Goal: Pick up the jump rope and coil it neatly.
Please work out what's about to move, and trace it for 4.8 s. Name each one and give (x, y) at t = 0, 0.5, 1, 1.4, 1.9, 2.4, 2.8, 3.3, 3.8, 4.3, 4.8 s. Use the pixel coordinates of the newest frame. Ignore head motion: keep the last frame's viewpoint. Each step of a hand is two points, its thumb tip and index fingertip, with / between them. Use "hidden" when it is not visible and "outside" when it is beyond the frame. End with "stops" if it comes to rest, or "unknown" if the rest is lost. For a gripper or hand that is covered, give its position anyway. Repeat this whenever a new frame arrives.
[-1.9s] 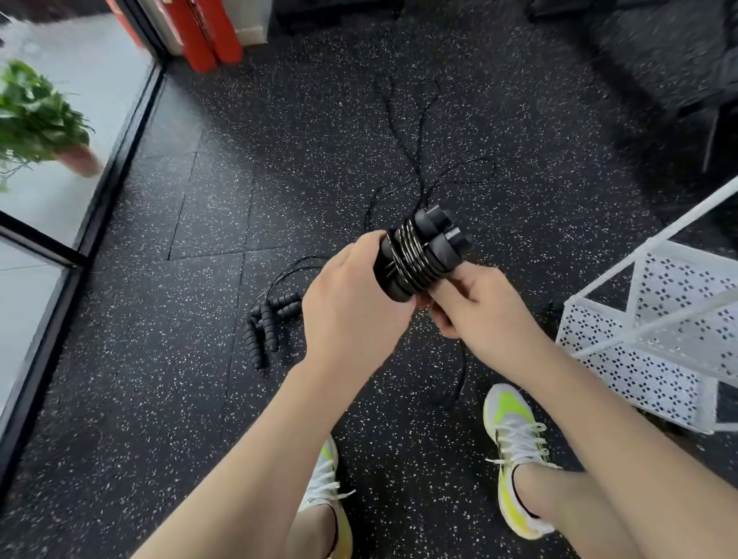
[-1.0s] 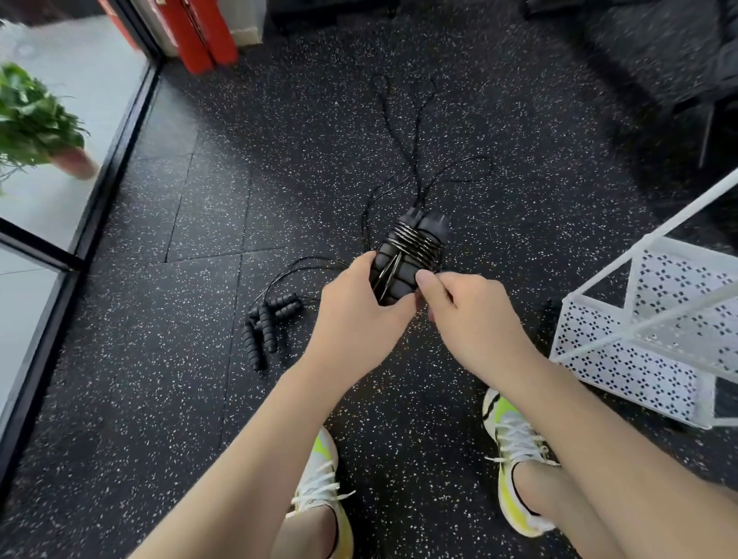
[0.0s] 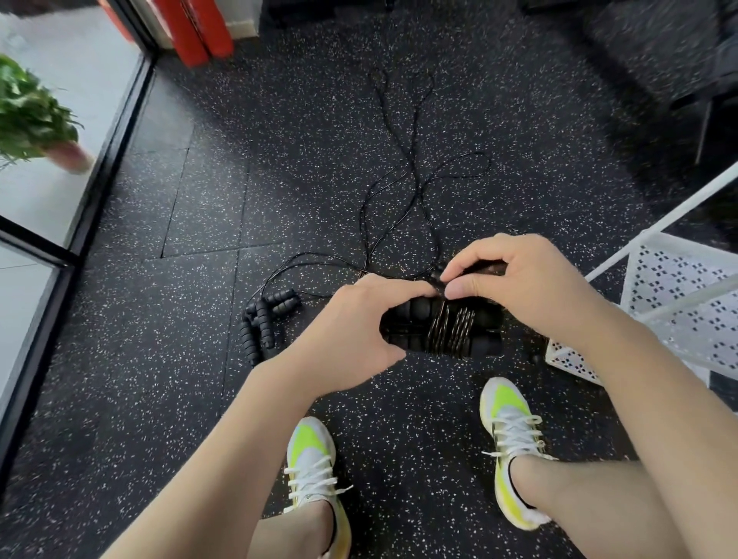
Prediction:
black jump rope with foam handles: (441, 326) (433, 247) (394, 246) (395, 276) (428, 327) (445, 331) (437, 248) (390, 255) (417, 313) (431, 344) (449, 258)
left hand: (400, 343)/(439, 293) (418, 318)/(401, 237) (390, 290)/(368, 238) (379, 314)/(379, 258) (387, 348)/(416, 291) (401, 359)/(426, 290) (419, 308)/(398, 234) (388, 293)/(362, 236) (392, 342)/(411, 280) (393, 367)/(419, 301) (419, 324)/(415, 248)
right hand: (444, 291)/(443, 280) (447, 272)/(453, 298) (414, 293)/(409, 306) (411, 310)/(400, 298) (428, 299)/(430, 285) (438, 282)/(428, 280) (439, 278)/(433, 301) (413, 305)/(394, 301) (420, 307)/(421, 296) (422, 306)/(420, 299) (449, 276)/(446, 284)

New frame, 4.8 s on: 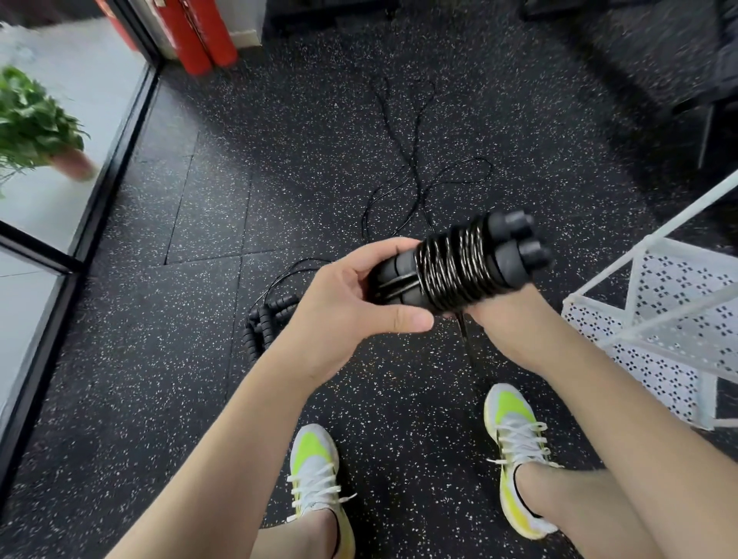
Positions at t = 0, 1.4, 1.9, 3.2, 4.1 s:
black jump rope with foam handles: (452, 266) (400, 229) (425, 237) (443, 260) (436, 258)
left hand: (422, 333)/(418, 256) (405, 280)/(377, 243) (431, 289)/(405, 253) (438, 311)/(425, 273) (442, 300)/(418, 253)
right hand: (452, 284)/(449, 292) (451, 275)/(420, 244) (443, 269)/(443, 261) (442, 292)/(454, 287) (445, 280)/(456, 272)

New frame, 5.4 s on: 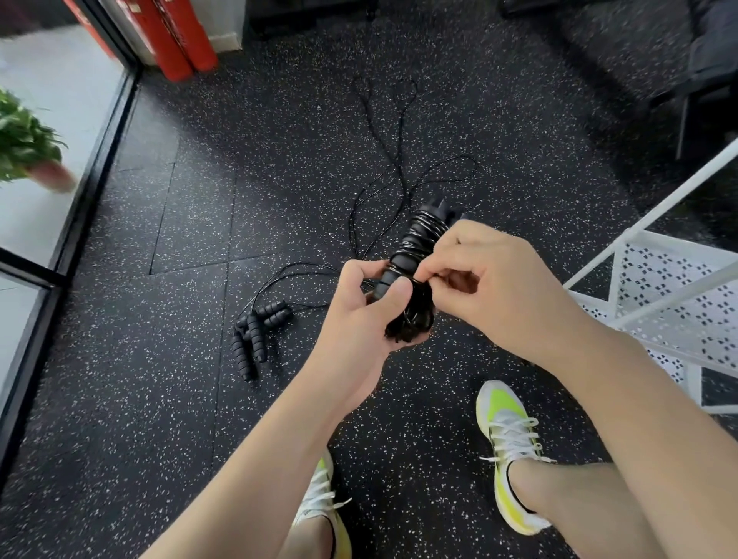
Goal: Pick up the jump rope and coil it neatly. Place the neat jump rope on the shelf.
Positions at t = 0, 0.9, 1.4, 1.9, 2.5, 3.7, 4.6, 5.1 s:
black jump rope with foam handles: (415, 267) (417, 274) (410, 261) (407, 281) (444, 266) outside outside outside
left hand: (404, 286)/(398, 274) (398, 285)/(399, 275) (395, 280)/(391, 267) (392, 293)/(388, 281) (423, 277)/(414, 263) outside outside outside
right hand: (433, 286)/(417, 286) (432, 283)/(433, 289) (430, 267)/(430, 249) (428, 258)/(430, 257) (459, 252)/(483, 235) outside outside outside

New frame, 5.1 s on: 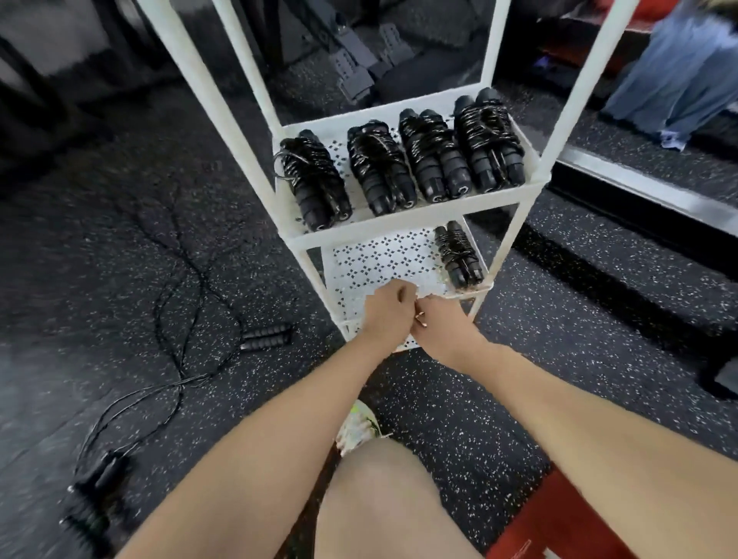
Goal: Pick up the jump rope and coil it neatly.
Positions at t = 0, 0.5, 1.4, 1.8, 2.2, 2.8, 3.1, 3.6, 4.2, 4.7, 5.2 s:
black jump rope with foam handles: (90, 519) (90, 519) (90, 519) (86, 509) (82, 517) (100, 514) (86, 522) (96, 464) (108, 392) (104, 409) (92, 391)
left hand: (410, 286)/(415, 292) (166, 391)/(173, 382) (80, 512)/(72, 514) (88, 513)/(74, 531) (88, 522)/(85, 536) (107, 519)/(62, 543) (94, 525)/(55, 554) (95, 484)/(68, 490) (107, 429)/(49, 428) (95, 452)/(44, 447) (53, 450)/(25, 436)
right hand: (419, 320)/(417, 327) (194, 415)/(199, 411) (113, 501)/(116, 492) (135, 511)/(137, 508) (147, 510)/(148, 508) (156, 517)/(160, 513) (165, 513)/(169, 509) (112, 480)/(109, 467) (37, 393)/(57, 407) (22, 410)/(50, 431) (21, 345)/(32, 355)

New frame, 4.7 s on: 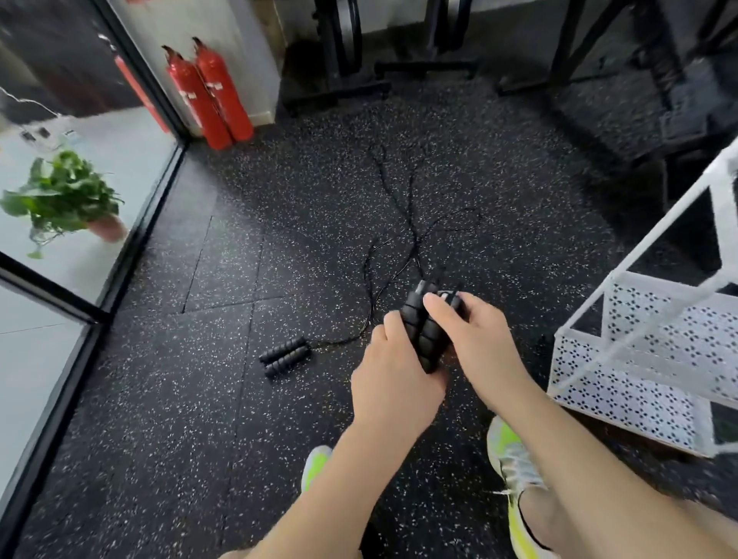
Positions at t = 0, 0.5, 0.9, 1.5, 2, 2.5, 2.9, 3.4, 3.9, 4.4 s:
black jump rope with foam handles: (428, 323) (411, 291) (402, 289) (379, 277) (338, 273) (366, 272) (407, 271) (407, 321) (414, 304) (385, 286)
left hand: (439, 358)/(410, 330) (407, 336)/(401, 313) (440, 314)/(433, 304) (417, 273)/(419, 280) (375, 261)/(365, 252) (410, 264)/(410, 256) (409, 251)/(378, 232) (394, 336)/(386, 317) (406, 328)/(390, 307) (377, 309)/(363, 301)
right hand: (429, 295)/(434, 323) (449, 244)/(430, 253) (442, 242)/(442, 283) (418, 262)/(425, 308) (391, 296)/(398, 346) (410, 260)/(382, 289) (447, 242)/(463, 295) (403, 282)/(419, 297) (436, 285)/(423, 271) (415, 296)/(401, 309)

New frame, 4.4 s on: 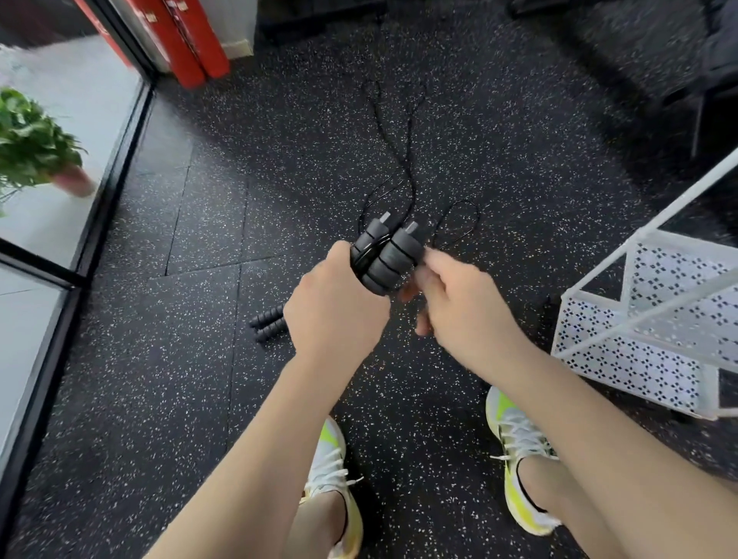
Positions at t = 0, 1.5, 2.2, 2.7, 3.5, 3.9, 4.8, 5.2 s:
black jump rope with foam handles: (384, 256) (411, 267) (372, 275) (394, 314) (436, 301) (461, 325) (495, 341) (449, 304)
left hand: (374, 282)/(357, 272) (397, 286)/(390, 259) (346, 294)/(338, 279) (376, 319)/(376, 297) (402, 306)/(413, 281) (433, 342)/(432, 300) (465, 376)/(459, 339) (431, 319)/(413, 309)
right hand: (420, 267)/(403, 283) (430, 265)/(410, 284) (398, 323)/(411, 335) (412, 306)/(403, 301) (436, 255)/(428, 260) (457, 268)/(447, 282) (503, 367)/(511, 405) (459, 346)/(464, 375)

